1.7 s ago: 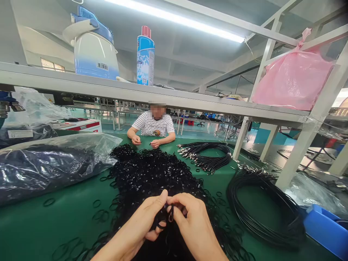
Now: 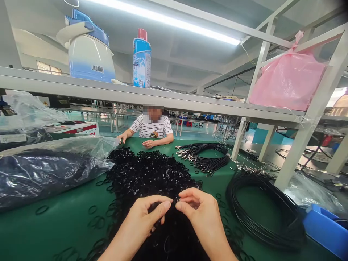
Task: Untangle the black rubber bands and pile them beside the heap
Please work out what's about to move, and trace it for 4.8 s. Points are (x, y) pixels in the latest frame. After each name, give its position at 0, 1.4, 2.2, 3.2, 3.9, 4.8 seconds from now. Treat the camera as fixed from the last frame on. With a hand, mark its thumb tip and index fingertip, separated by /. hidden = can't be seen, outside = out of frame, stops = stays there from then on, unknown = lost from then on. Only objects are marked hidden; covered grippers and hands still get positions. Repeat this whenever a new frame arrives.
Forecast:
small bunch of tangled black rubber bands: (174, 202) (167, 211) (172, 207) (168, 211) (152, 210) (168, 204)
left hand: (174, 200)/(173, 206) (173, 200)/(171, 210) (170, 207)/(173, 211) (169, 210)/(177, 212) (162, 194)/(164, 202) (168, 199)/(166, 213)
right hand: (180, 203)/(178, 198) (174, 209)/(171, 215) (178, 207)/(173, 218) (176, 212)/(174, 221) (183, 199)/(185, 213) (179, 209)/(172, 197)

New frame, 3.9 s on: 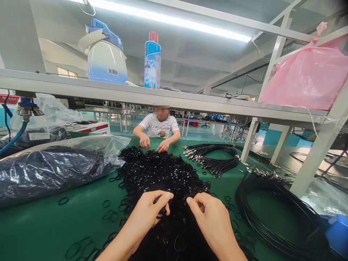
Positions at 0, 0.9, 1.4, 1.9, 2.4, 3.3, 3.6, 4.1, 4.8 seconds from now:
small bunch of tangled black rubber bands: (162, 207) (178, 202) (171, 200) (177, 198) (177, 194) (181, 205) (182, 201) (178, 203) (178, 205)
left hand: (172, 192)/(174, 200) (179, 198)/(176, 211) (176, 196)/(173, 211) (175, 194)/(176, 194) (172, 190)/(173, 198) (183, 204)/(182, 212) (179, 198)/(174, 210) (178, 195)/(179, 201) (183, 201)/(178, 213)
right hand: (192, 198)/(195, 212) (189, 208)/(181, 195) (190, 197)/(184, 190) (190, 201)/(186, 192) (191, 200)/(188, 193) (193, 204)/(184, 203) (199, 197)/(192, 194) (186, 207)/(183, 208) (187, 204)/(190, 206)

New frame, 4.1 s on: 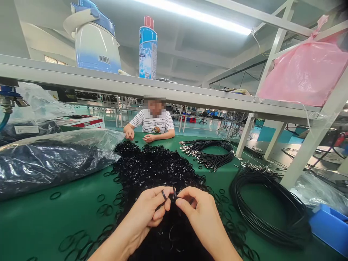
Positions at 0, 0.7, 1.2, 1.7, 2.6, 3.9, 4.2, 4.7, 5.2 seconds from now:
small bunch of tangled black rubber bands: (173, 196) (173, 198) (173, 196) (168, 195) (173, 196) hidden (164, 199) (168, 194) (163, 202)
left hand: (172, 188)/(174, 194) (177, 194)/(172, 206) (174, 192)/(174, 200) (172, 205)/(174, 190) (171, 197)/(174, 197) unknown
right hand: (180, 200)/(177, 201) (182, 197)/(185, 199) (188, 196)/(181, 194) (178, 198)/(173, 195) (184, 201)/(176, 192) unknown

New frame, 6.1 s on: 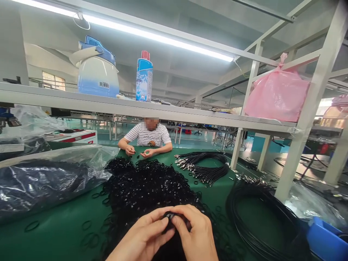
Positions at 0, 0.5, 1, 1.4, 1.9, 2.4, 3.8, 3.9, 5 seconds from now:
small bunch of tangled black rubber bands: (169, 218) (168, 212) (152, 221) (150, 221) (157, 221) (164, 221) (168, 218) (168, 220) (171, 216)
left hand: (169, 217)/(173, 208) (166, 205)/(170, 216) (162, 201)/(160, 219) (160, 204)/(158, 216) unknown
right hand: (177, 217)/(168, 215) (183, 214)/(176, 204) (184, 216)/(176, 209) (180, 229)/(170, 231) unknown

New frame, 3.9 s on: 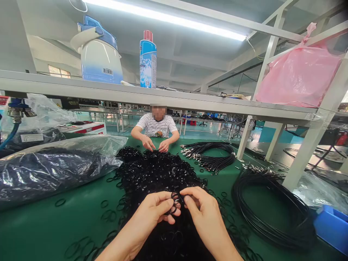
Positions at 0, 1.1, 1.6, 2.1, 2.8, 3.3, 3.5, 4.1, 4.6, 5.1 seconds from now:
left hand: (177, 199)/(184, 201) (173, 193)/(175, 198) (181, 201)/(178, 208) (179, 199)/(173, 211) (172, 192)/(174, 199) (169, 188)/(176, 191) (178, 204)/(181, 193) (178, 200)/(174, 189) (175, 197)/(174, 186) (181, 203)/(180, 189)
right hand: (188, 196)/(180, 195) (193, 195)/(186, 195) (182, 204)/(177, 202) (184, 202)/(176, 204) (189, 200)/(184, 201) (188, 210)/(175, 204) (184, 206)/(178, 211) (183, 204)/(178, 205) (182, 202)/(178, 203) (184, 207)/(176, 212)

